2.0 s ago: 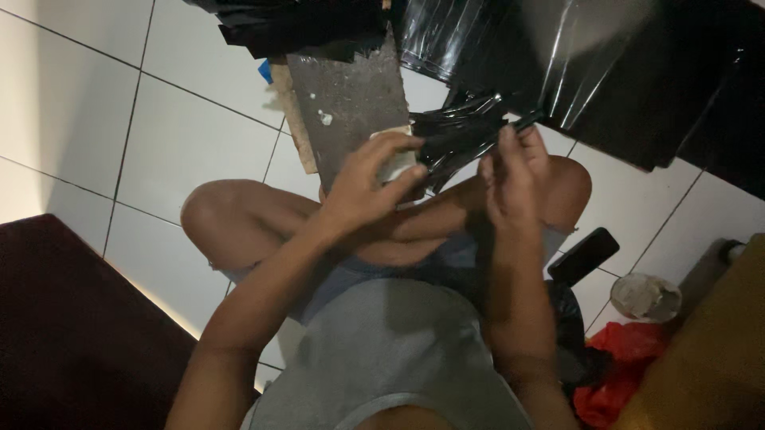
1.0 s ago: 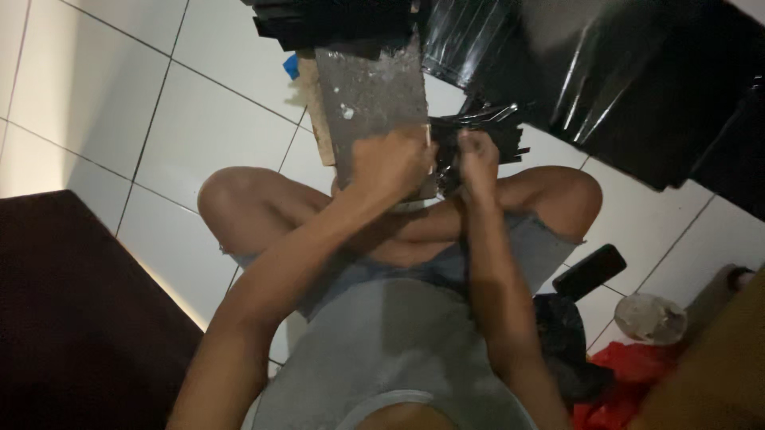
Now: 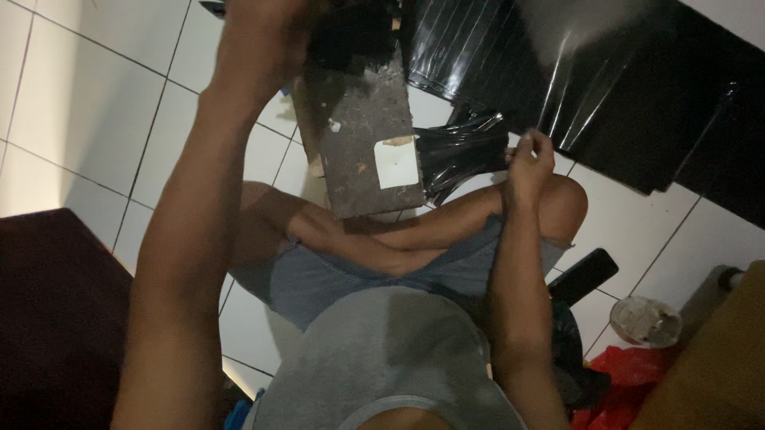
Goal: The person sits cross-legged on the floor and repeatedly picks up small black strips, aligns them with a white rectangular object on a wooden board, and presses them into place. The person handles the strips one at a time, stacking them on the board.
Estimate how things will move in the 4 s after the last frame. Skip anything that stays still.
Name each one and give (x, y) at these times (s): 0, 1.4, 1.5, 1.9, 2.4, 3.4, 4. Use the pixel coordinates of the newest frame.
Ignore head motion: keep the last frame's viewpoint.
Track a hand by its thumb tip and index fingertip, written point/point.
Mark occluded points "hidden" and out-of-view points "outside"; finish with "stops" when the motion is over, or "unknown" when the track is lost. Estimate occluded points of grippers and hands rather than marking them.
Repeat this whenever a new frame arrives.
black plastic strip: hidden (367, 164) (372, 167) (381, 168) (399, 167) (424, 161) (459, 145)
left hand: (322, 15)/(334, 0) (384, 174)/(399, 156) (389, 172)/(402, 154) (396, 170)/(404, 158) (396, 169)/(408, 158) (400, 169)/(416, 154) (404, 177)/(422, 157)
right hand: (525, 138)/(526, 132) (436, 166)/(428, 151) (435, 153)/(433, 147) (430, 145)/(430, 151) (441, 138)/(439, 147) (456, 129)/(459, 138) (499, 117)/(499, 125)

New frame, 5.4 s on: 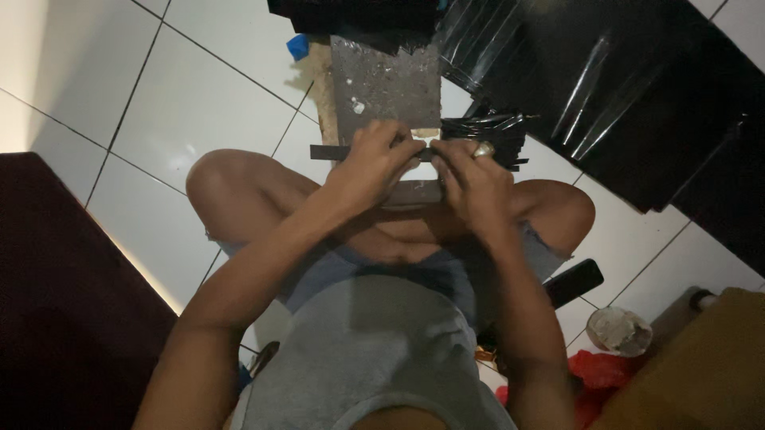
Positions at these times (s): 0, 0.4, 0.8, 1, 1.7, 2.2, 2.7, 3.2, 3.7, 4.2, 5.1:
black plastic strip: (377, 153) (375, 153) (377, 153) (389, 165) (413, 164) (422, 163) (429, 163) (435, 163) (437, 163) (461, 143) hidden
left hand: (413, 165)/(422, 145) (409, 170)/(417, 160) (408, 171)/(417, 161) (423, 171)/(429, 160) (420, 173)/(430, 162) (425, 172)/(432, 162) (423, 172)/(432, 161) (426, 173)/(435, 162) (430, 174)/(437, 162) (429, 183)/(454, 160) (402, 26)/outside
right hand: (437, 163)/(437, 143) (444, 164)/(437, 149) (458, 167)/(447, 144) (452, 146)/(449, 147) (454, 141)/(453, 149) (457, 135)/(455, 143) (458, 128)/(459, 139) (456, 119)/(459, 131) (457, 115)/(460, 129) (486, 111)/(487, 120) (541, 135)/(546, 129)

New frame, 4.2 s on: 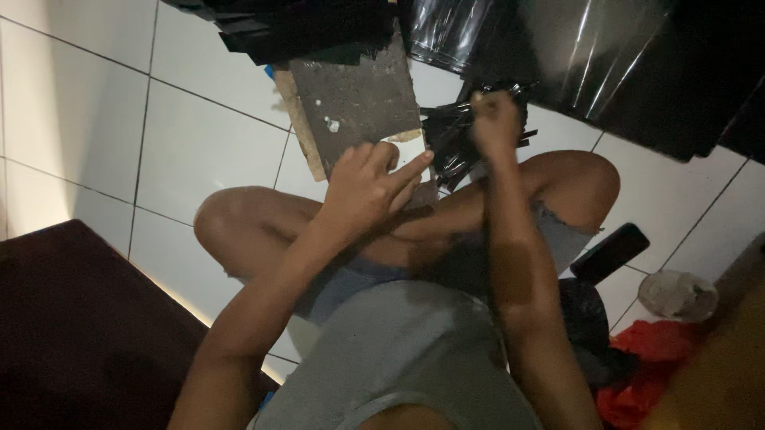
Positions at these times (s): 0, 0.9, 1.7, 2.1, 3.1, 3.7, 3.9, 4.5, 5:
black plastic strip: hidden hidden (381, 166) (369, 169) (388, 174) (410, 168) (418, 166) (437, 157) (474, 136)
left hand: (412, 182)/(431, 156) (353, 35)/(364, 3) (403, 180)/(404, 166) (404, 168)/(407, 152) (418, 173)/(422, 158) (409, 177)/(421, 165) (409, 177)/(422, 164) (412, 176)/(423, 161) (413, 181)/(422, 167)
right hand: (475, 93)/(479, 102) (540, 107)/(544, 99) (436, 162)/(435, 143) (427, 164)/(422, 147) (441, 141)/(441, 146) (453, 131)/(450, 141) (455, 126)/(453, 139) (462, 116)/(460, 129) (519, 111)/(512, 118)

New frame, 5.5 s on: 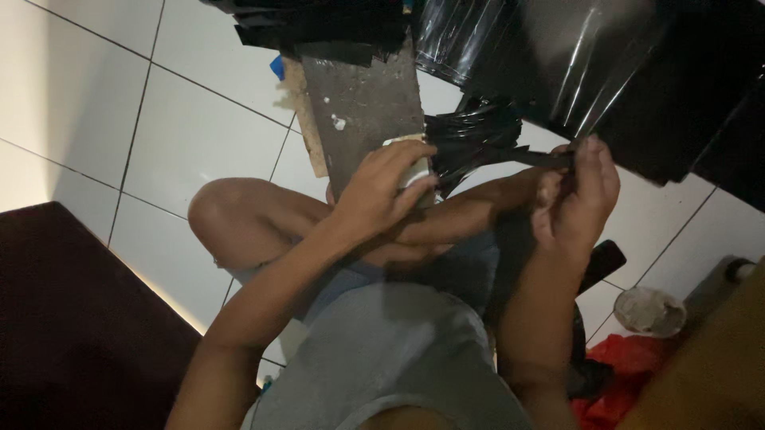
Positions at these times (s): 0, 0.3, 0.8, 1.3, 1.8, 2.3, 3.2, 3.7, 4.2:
black plastic strip: (502, 154) (489, 161) (427, 162) (461, 154) (375, 155) (364, 163) (383, 176) (396, 171) (410, 170)
left hand: (431, 183)/(429, 148) (420, 176)/(418, 161) (421, 176)/(422, 162) (440, 188)/(460, 158) (397, 166)/(403, 145) (404, 176)/(408, 160) (416, 178)/(420, 163) (401, 178)/(412, 168) (407, 180)/(416, 168)
right hand: (596, 144)/(575, 151) (568, 141)/(550, 149) (458, 150)/(456, 153) (470, 169)/(469, 154) (425, 167)/(427, 151) (427, 169)/(425, 152) (436, 145)/(435, 153) (439, 141)/(440, 151) (446, 136)/(446, 146)

